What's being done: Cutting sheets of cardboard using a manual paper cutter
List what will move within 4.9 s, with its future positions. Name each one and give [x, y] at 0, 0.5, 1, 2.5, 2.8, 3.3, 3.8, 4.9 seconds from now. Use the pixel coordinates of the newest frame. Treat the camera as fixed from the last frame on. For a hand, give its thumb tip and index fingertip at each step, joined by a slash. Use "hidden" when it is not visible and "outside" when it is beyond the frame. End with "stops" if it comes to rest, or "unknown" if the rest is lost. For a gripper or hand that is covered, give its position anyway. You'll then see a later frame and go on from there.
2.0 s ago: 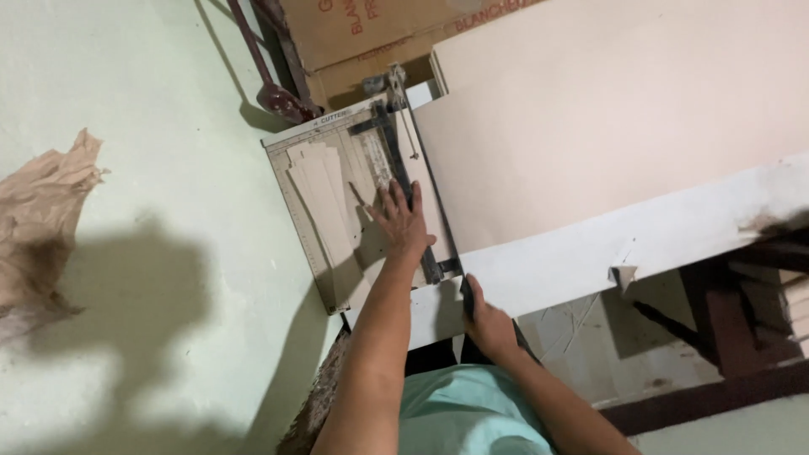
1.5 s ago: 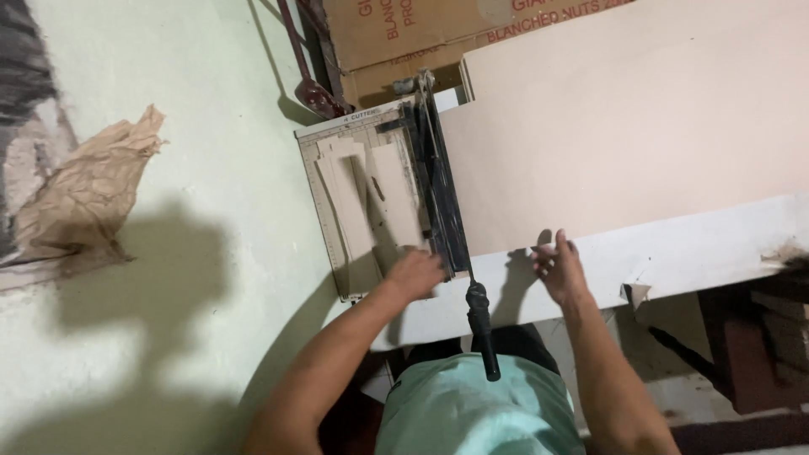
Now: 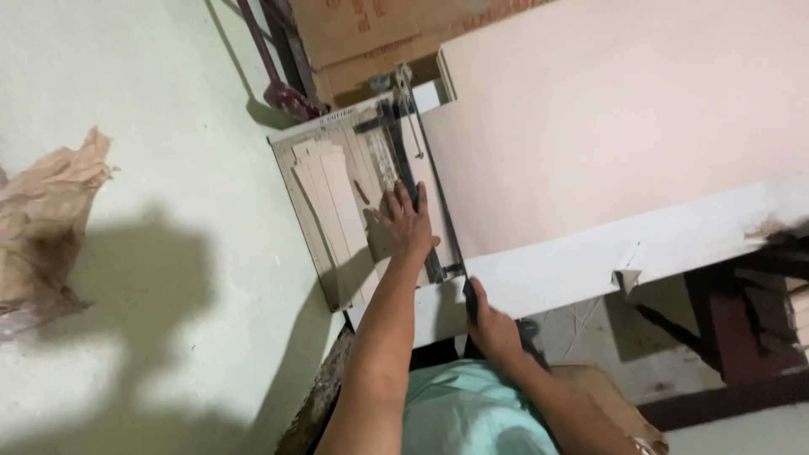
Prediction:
large beige cardboard sheet: [638, 129] [649, 135] [634, 154] [660, 130] [660, 130] [645, 158] [620, 131] [640, 128]
narrow cardboard strip: [427, 187] [382, 203] hidden hidden hidden hidden hidden hidden
narrow cardboard strip: hidden hidden hidden [431, 173] [392, 192] hidden hidden hidden
left hand: [438, 240]/[422, 184] [428, 264]/[425, 272] [418, 236]/[414, 209] [447, 227]/[450, 207] [428, 263]/[430, 264] [418, 239]/[411, 213] [442, 242]/[422, 186] [438, 263]/[436, 269]
right hand: [471, 320]/[478, 277] [542, 227]/[537, 240] [520, 254]/[516, 266] [481, 315]/[487, 273] [530, 232]/[548, 237] [519, 248]/[515, 260] [505, 236]/[504, 248] [545, 215]/[541, 232]

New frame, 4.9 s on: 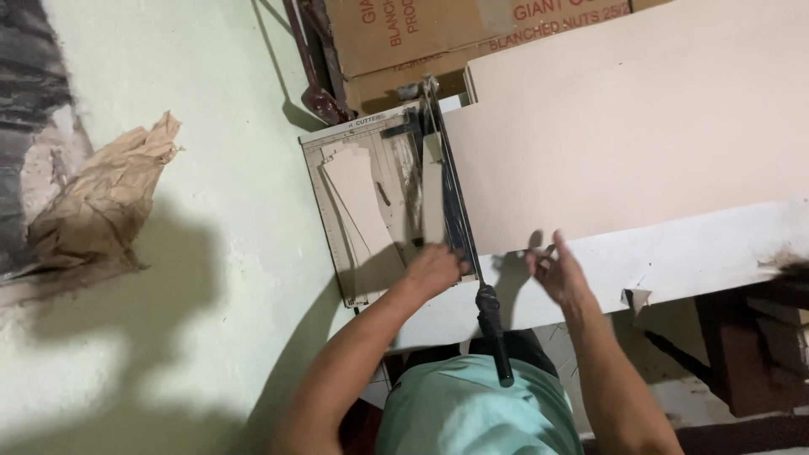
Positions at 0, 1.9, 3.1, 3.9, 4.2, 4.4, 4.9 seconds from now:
large beige cardboard sheet: [645, 152] [645, 152] [645, 152] [645, 152] [643, 152] [650, 182] [635, 152]
narrow cardboard strip: hidden hidden hidden [450, 198] [384, 208] [362, 210] hidden
left hand: [448, 269]/[447, 274] [451, 211]/[461, 213] [455, 244]/[442, 190] [481, 248]/[472, 240] [423, 275]/[425, 270] [395, 250]/[386, 221] [399, 211]/[369, 178]
right hand: [556, 229]/[552, 246] [508, 296]/[515, 270] [505, 261]/[509, 270] [513, 285]/[512, 269] [567, 224]/[565, 242] [557, 257]/[554, 276] [531, 241]/[527, 246]

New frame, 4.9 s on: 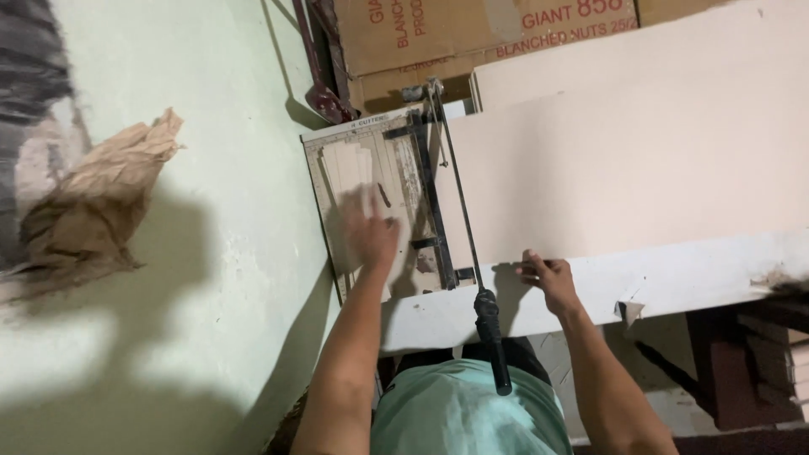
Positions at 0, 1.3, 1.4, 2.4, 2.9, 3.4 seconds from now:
paper cutter blade arm with black handle: [473, 245] [473, 245] [473, 245] [473, 245] [466, 225] [470, 242]
large beige cardboard sheet: [635, 169] [640, 162] [639, 163] [620, 159] [620, 159] [632, 163]
narrow cardboard strip: hidden [444, 200] [401, 208] hidden hidden hidden
narrow cardboard strip: hidden hidden hidden hidden [446, 186] [392, 210]
left hand: [398, 216]/[369, 182] [461, 246]/[457, 250] [438, 278]/[433, 286] [454, 249]/[442, 195] [455, 245]/[441, 192] [424, 282]/[422, 287]
right hand: [527, 252]/[524, 256] [526, 267]/[534, 263] [551, 238]/[546, 249] [507, 262]/[510, 272] [479, 327]/[490, 286] [570, 231]/[555, 247]

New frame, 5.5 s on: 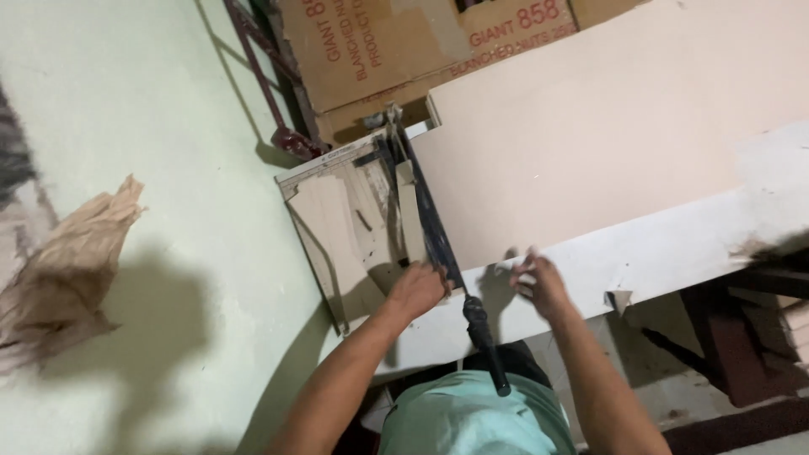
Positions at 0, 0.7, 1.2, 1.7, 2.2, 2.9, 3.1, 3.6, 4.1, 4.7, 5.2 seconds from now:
paper cutter blade arm with black handle: [451, 255] [451, 255] [449, 243] [451, 236] [449, 253] stops
large beige cardboard sheet: [582, 158] [559, 164] [567, 159] [567, 159] [567, 159] [567, 159] [566, 157] [609, 157] [653, 157] [615, 156] [579, 193]
narrow cardboard strip: hidden hidden hidden [427, 198] [417, 227] hidden hidden hidden hidden hidden hidden
left hand: [440, 287]/[437, 290] [446, 258]/[422, 213] [441, 261]/[421, 211] [440, 258]/[422, 213] [457, 290]/[453, 294] [374, 290]/[335, 266] [375, 295]/[333, 272] [405, 343]/[394, 327] [396, 375]/[387, 362] [400, 388]/[389, 373] [401, 392]/[389, 372]
right hand: [529, 251]/[540, 253] [510, 249]/[509, 264] [470, 339]/[480, 293] [478, 333]/[483, 291] [531, 321]/[534, 305] [543, 286]/[558, 281] [554, 234]/[558, 250] unknown

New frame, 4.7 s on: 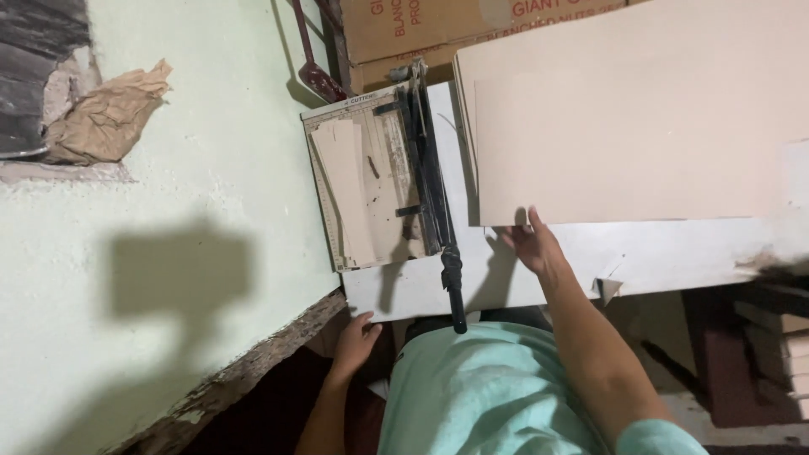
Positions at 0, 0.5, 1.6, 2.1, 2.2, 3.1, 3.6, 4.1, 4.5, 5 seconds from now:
large beige cardboard sheet: [628, 144] [587, 178] [552, 148] [550, 148] [548, 148] [555, 147] [565, 155] [540, 161] [534, 146] [534, 146]
narrow cardboard strip: hidden hidden hidden hidden hidden [428, 168] [372, 189] [354, 181] stops
left hand: [378, 326]/[372, 313] [375, 324]/[370, 308] [428, 213]/[419, 196] [436, 218]/[422, 174] [433, 222]/[423, 172] [433, 224]/[430, 167] [397, 252]/[396, 254] [426, 216]/[417, 182] [431, 226]/[422, 176] [432, 225]/[426, 174]
right hand: [534, 207]/[522, 215] [501, 251]/[503, 257] [466, 228]/[466, 235] [463, 229]/[464, 235] [463, 230]/[464, 236] [431, 290]/[456, 255] [521, 219]/[529, 233] [496, 234]/[492, 246] [470, 229]/[474, 245] [446, 298]/[461, 258]

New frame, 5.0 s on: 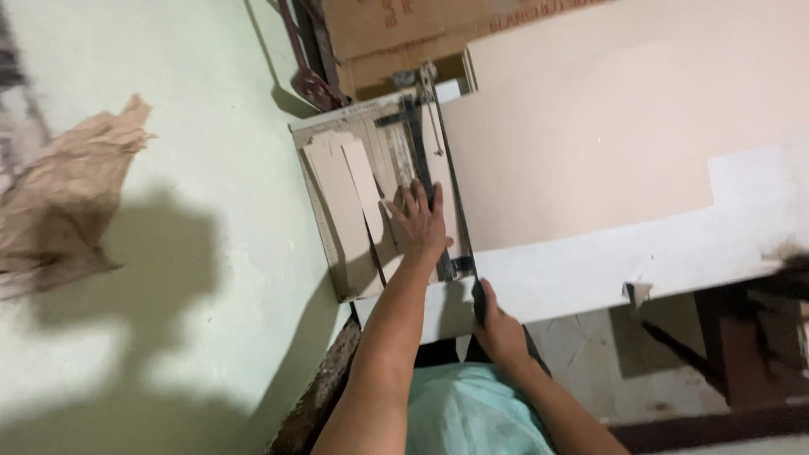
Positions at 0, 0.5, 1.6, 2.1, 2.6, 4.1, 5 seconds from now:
large beige cardboard sheet: [582, 149] [582, 149] [586, 159] [562, 165] [562, 153] [563, 149] [562, 146]
pile of beige cardboard strips: [345, 212] [345, 212] [348, 202] [354, 205] [359, 202] [345, 203] [346, 208]
narrow cardboard strip: [442, 179] [397, 190] [370, 197] hidden hidden hidden hidden
left hand: [451, 237]/[440, 182] [436, 264]/[430, 269] [389, 207]/[357, 189] [374, 172]/[352, 139] [370, 154]/[353, 131] [363, 198]/[306, 181] [449, 229]/[429, 179]
right hand: [479, 319]/[490, 274] [526, 258]/[527, 253] [563, 237]/[570, 254] [526, 244]/[521, 256] [524, 235]/[518, 247] [521, 233]/[519, 243] [519, 236]/[518, 251]

